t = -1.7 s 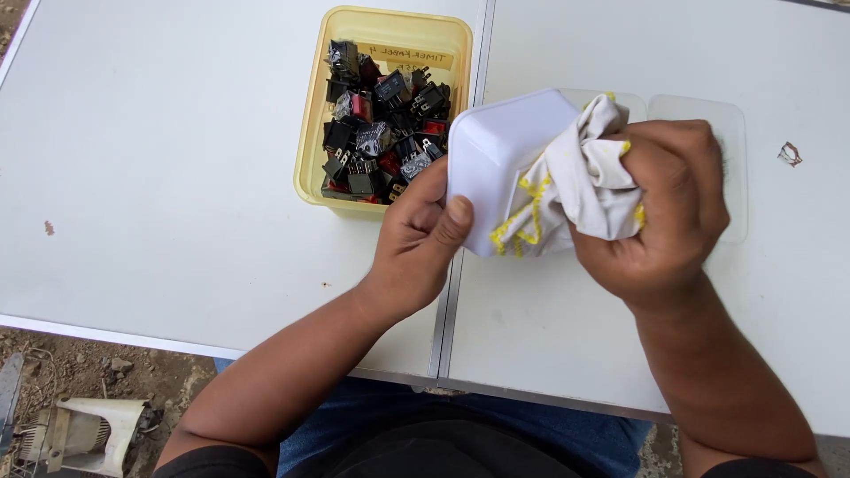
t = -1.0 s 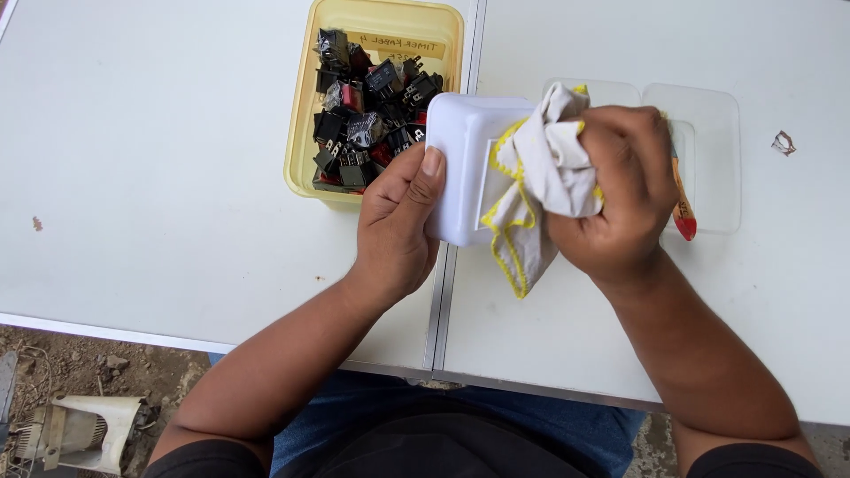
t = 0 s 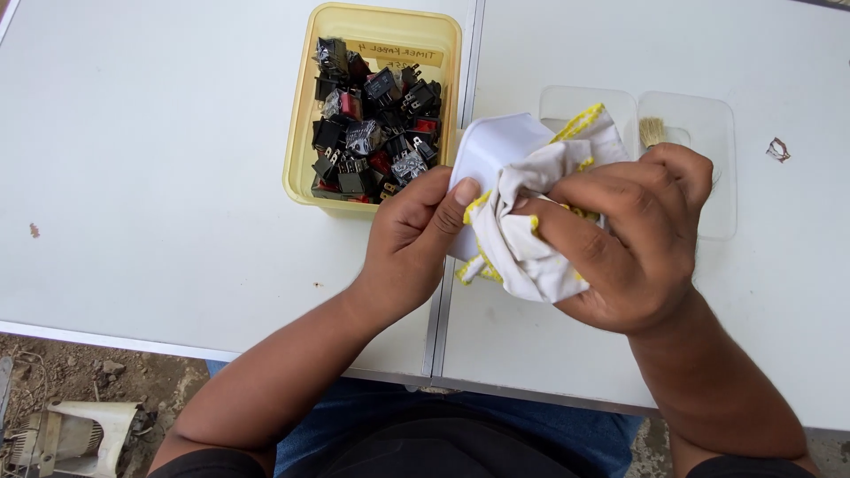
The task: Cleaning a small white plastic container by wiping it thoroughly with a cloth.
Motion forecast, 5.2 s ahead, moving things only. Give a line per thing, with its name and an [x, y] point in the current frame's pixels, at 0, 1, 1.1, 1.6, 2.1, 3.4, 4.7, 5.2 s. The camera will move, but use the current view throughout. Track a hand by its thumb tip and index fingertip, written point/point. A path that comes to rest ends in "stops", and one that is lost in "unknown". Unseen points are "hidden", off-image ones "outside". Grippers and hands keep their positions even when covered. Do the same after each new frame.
small white plastic container: [507, 179] [499, 183] [499, 191] [545, 215] [533, 161] [511, 163] stops
white cloth with yellow trim: [538, 219] [498, 260] [485, 325] [671, 291] [574, 252] [574, 264] [620, 261] [639, 245]
clear plastic container with paintbrush: [688, 149] [688, 149] [688, 149] [688, 149] [688, 149] [688, 149] [688, 149] [709, 148]
left hand: [469, 191]/[458, 226] [470, 196]/[478, 237] [469, 195]/[487, 220] [532, 265]/[541, 256] [538, 239]/[531, 219] [483, 215]/[506, 203] [483, 207]/[500, 200] [511, 210]/[511, 192]
right hand: [515, 232]/[528, 205] [501, 260]/[487, 246] [509, 318]/[479, 289] [613, 320]/[652, 242] [620, 241]/[568, 219] [527, 226]/[501, 203] [586, 227]/[567, 202] [598, 214]/[561, 190]

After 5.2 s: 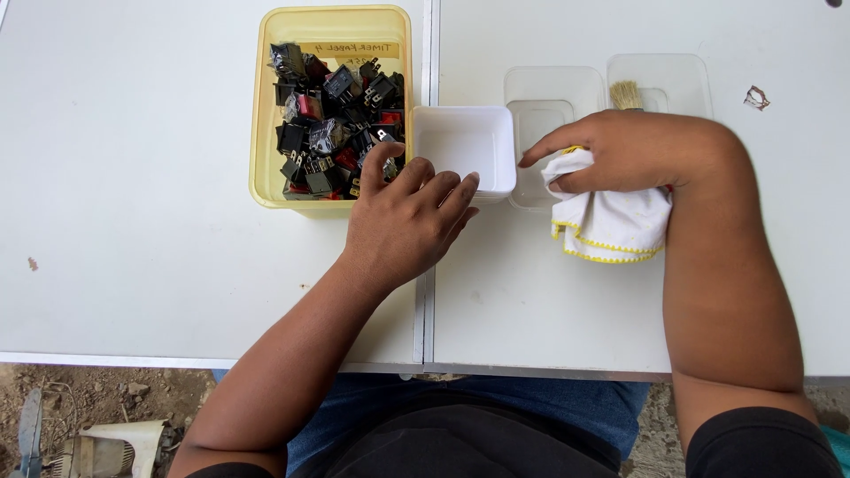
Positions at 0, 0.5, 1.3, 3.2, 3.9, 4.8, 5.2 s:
white cloth with yellow trim: [607, 212] [700, 171] [650, 189] [660, 270] [445, 280] [425, 234] [423, 173]
stack of white plastic containers: [465, 167] [465, 167] [465, 167] [465, 167] [465, 167] [465, 167] [456, 108]
clear plastic container with paintbrush: [661, 106] [661, 120] [651, 114] [659, 124] stops
left hand: [473, 193]/[467, 175] [457, 176]/[465, 177] [448, 179]/[464, 174] [455, 195]/[453, 186] [257, 180]/[250, 154] [337, 205]/[340, 186] [331, 197]/[341, 186]
right hand: [561, 187]/[526, 167] [654, 137]/[655, 131] [628, 158]/[648, 161] [657, 218]/[626, 190] [475, 374]/[435, 309] [456, 267]/[429, 228] [453, 199]/[431, 167]

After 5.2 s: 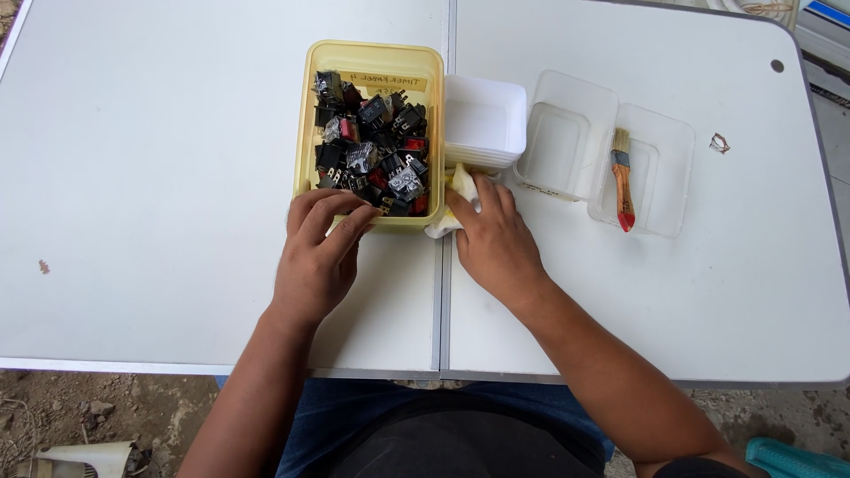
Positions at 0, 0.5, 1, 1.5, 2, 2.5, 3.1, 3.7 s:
white cloth with yellow trim: [456, 202] [483, 191] stops
clear plastic container with paintbrush: [644, 169] [644, 169] [644, 169] [644, 169] [644, 169] [646, 162] [652, 151] [647, 153]
left hand: [366, 219]/[379, 210] [423, 247]/[424, 224] [497, 254]/[507, 237] [513, 230]/[529, 213] [511, 339]/[513, 343] [515, 306]/[520, 308] [510, 314]/[508, 325] [511, 314]/[505, 326]
right hand: [468, 225]/[449, 195] [478, 245]/[465, 177] [558, 196]/[547, 192] [565, 224]/[564, 194] [612, 222]/[626, 182] [626, 228]/[612, 189] [646, 214]/[630, 178] [621, 232]/[613, 189]

